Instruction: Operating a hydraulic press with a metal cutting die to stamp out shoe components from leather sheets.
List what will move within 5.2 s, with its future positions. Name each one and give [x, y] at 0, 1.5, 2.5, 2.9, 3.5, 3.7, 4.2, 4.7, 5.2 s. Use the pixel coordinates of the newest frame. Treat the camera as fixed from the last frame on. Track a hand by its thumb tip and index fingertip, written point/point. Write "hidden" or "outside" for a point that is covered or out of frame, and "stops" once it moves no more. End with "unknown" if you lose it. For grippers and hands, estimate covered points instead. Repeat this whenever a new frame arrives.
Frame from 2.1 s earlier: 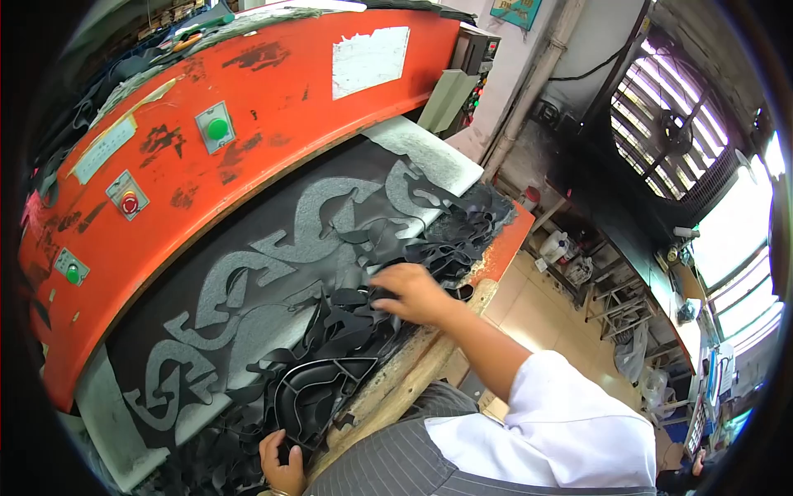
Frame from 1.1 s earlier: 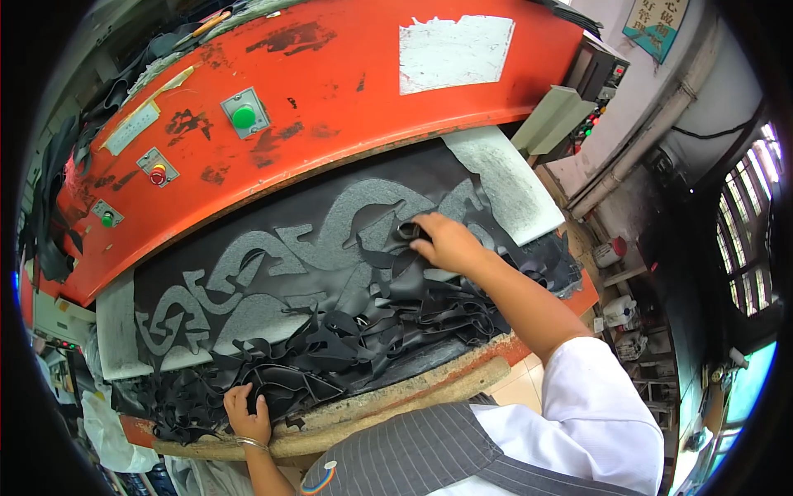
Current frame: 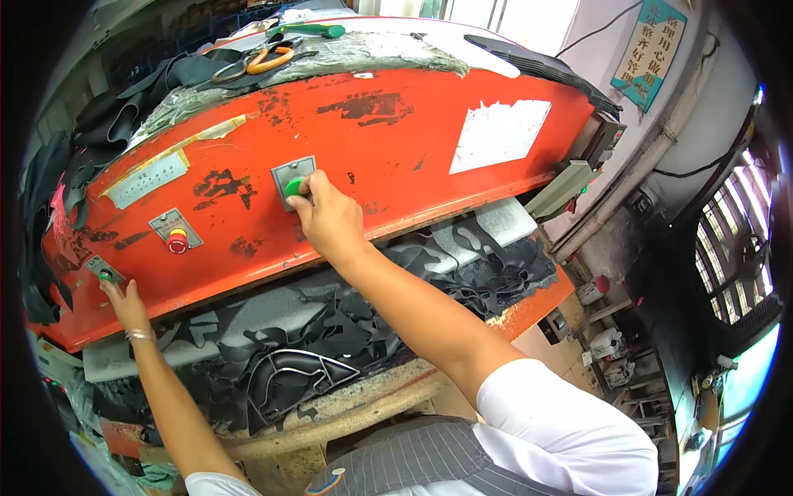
small metal cutting die: hidden [367, 243] [327, 279] [339, 275] [352, 271] [350, 282] [296, 278] stops
white cutting board: [325, 301] [325, 301] [325, 301] [325, 301] [307, 304] [307, 307] [300, 306] stops
left hand: [124, 283]/[101, 279] [319, 433]/[313, 427] [132, 295]/[140, 302] [192, 374]/[192, 387] [263, 434]/[259, 439] [250, 429]/[245, 435] [276, 375]/[272, 379] [197, 322]/[200, 333] [169, 338]/[169, 354]
right hand: [290, 209]/[308, 195] [377, 261]/[387, 241] [328, 242]/[349, 209] [366, 270]/[378, 265] [354, 284]/[366, 260] [353, 286]/[360, 269] [298, 289]/[303, 269] [300, 297]/[313, 258] [331, 250]/[350, 244]

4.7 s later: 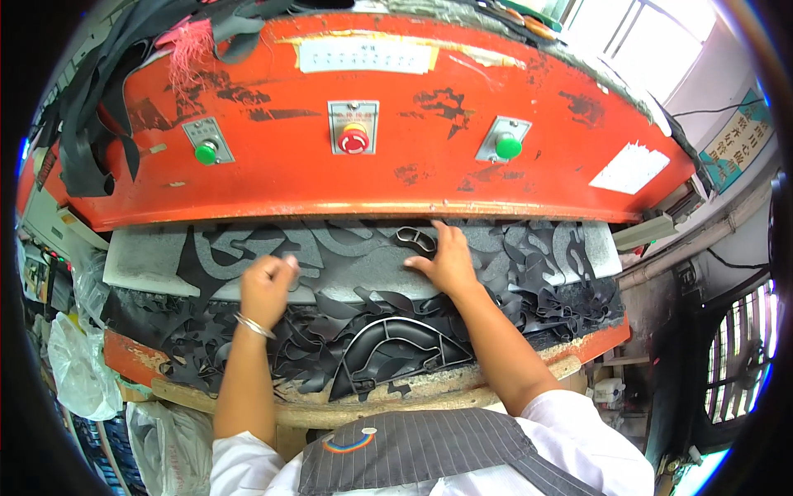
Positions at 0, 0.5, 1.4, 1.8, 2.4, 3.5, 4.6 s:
small metal cutting die: [416, 239] [417, 240] [418, 242] [437, 229] [206, 270] hidden [189, 246]
white cutting board: [365, 263] [365, 263] [348, 249] [336, 248] [336, 248] [336, 248] [275, 263]
left hand: [289, 259]/[287, 273] [252, 275]/[242, 294] [347, 415]/[339, 418] [261, 353]/[259, 358] [200, 268]/[195, 262] [225, 252]/[229, 253] [209, 360]/[207, 359]
right hand: [414, 258]/[441, 222] [498, 226]/[514, 226] [410, 256]/[432, 233] [435, 240]/[449, 219] [211, 286]/[208, 260] [555, 177]/[589, 183] [202, 266]/[196, 264]

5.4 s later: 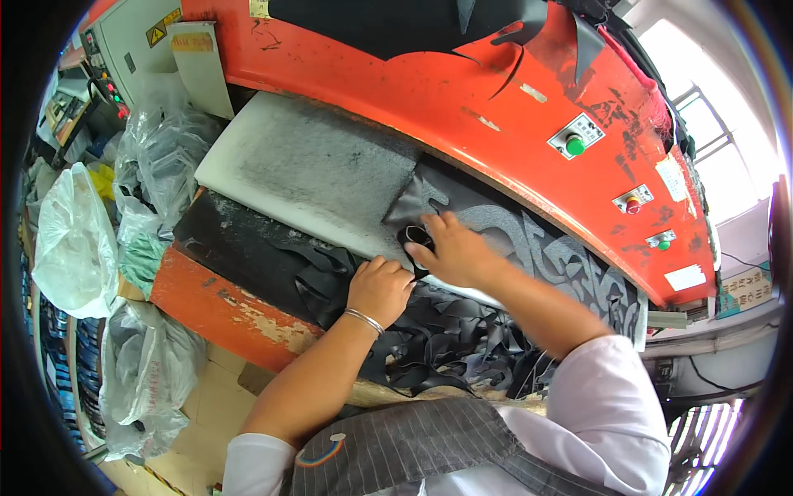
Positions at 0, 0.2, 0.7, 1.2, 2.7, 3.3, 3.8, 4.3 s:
small metal cutting die: [416, 238] [423, 228] [437, 205] [417, 216] hidden [405, 208] [441, 260] [440, 393]
white cutting board: [434, 223] [434, 223] [434, 223] [434, 223] [468, 261] [467, 247] stops
left hand: [412, 285]/[409, 280] [410, 287]/[403, 284] [412, 277]/[397, 272] [408, 279]/[401, 259] [406, 390]/[386, 394] [300, 300]/[261, 264] [251, 244]/[221, 225] unknown
right hand: [414, 251]/[425, 228] [396, 237]/[421, 233] [432, 202]/[439, 198] [404, 250]/[420, 191] [562, 260]/[567, 241] [388, 223]/[416, 202] [435, 272]/[440, 244] [439, 407]/[437, 374]

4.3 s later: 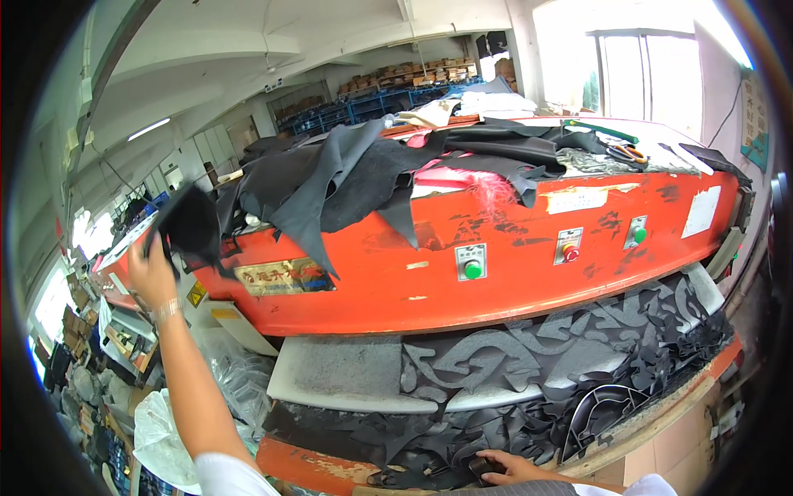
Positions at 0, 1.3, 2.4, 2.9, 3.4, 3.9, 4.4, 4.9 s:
small metal cutting die: [483, 467] hidden [621, 430] [676, 371] hidden hidden hidden hidden
black leather offcut: [192, 229] [341, 143] hidden hidden hidden hidden [361, 155] hidden
small black cut leather pieces: hidden hidden [560, 450] outside hidden hidden hidden hidden
left hand: [159, 232]/[153, 235] [378, 178]/[364, 157] [574, 454]/[553, 456] outside unknown
right hand: [482, 477]/[478, 455] [487, 461]/[488, 447] [573, 446]/[559, 446] [678, 380]/[679, 367] [660, 276]/[656, 260] [623, 278]/[618, 264] [676, 299]/[678, 294] [667, 298]/[668, 295]

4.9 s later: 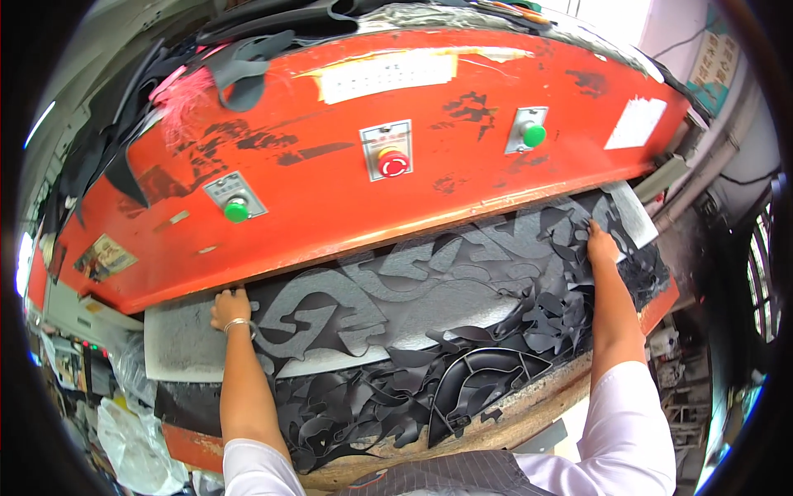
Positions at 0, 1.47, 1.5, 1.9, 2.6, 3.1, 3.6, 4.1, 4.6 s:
large black leather sheet: [428, 285] [449, 247] [441, 247] [435, 257] [424, 256] stops
left hand: [241, 285]/[230, 295] [234, 317]/[216, 325] [234, 319]/[216, 327] [236, 331]/[220, 335] [342, 300]/[323, 300] [414, 407]/[396, 380] [433, 453]/[414, 428] [348, 415]/[332, 395] [343, 457]/[342, 423]
right hand: [590, 229]/[591, 222] [587, 207]/[595, 219] [586, 206]/[594, 216] [595, 222]/[604, 224] [532, 262]/[541, 242] [555, 327]/[557, 319] [556, 368]/[558, 352] [484, 401]/[495, 388] [468, 390]/[485, 391]

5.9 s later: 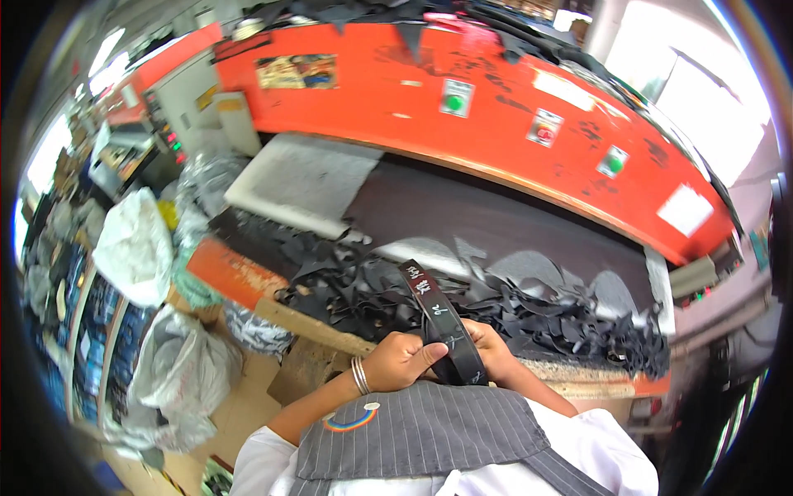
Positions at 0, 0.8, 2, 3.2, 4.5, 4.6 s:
large curved metal cutting die: [444, 325] [448, 325] [413, 199] [407, 205] hidden hidden
white cutting board: [458, 223] [458, 223] [458, 223] [458, 223] [444, 251] [445, 251]
curved black cut leather pieces: [436, 341] outside hidden hidden hidden hidden
left hand: [441, 349]/[426, 365] outside [356, 187]/[353, 166] [359, 179]/[361, 152] [349, 313]/[340, 316] [345, 318]/[338, 319]
right hand: [446, 353]/[437, 338] [462, 350]/[475, 345] [402, 230]/[411, 202] [423, 227]/[445, 210] [432, 366]/[434, 343] [400, 370]/[403, 343]

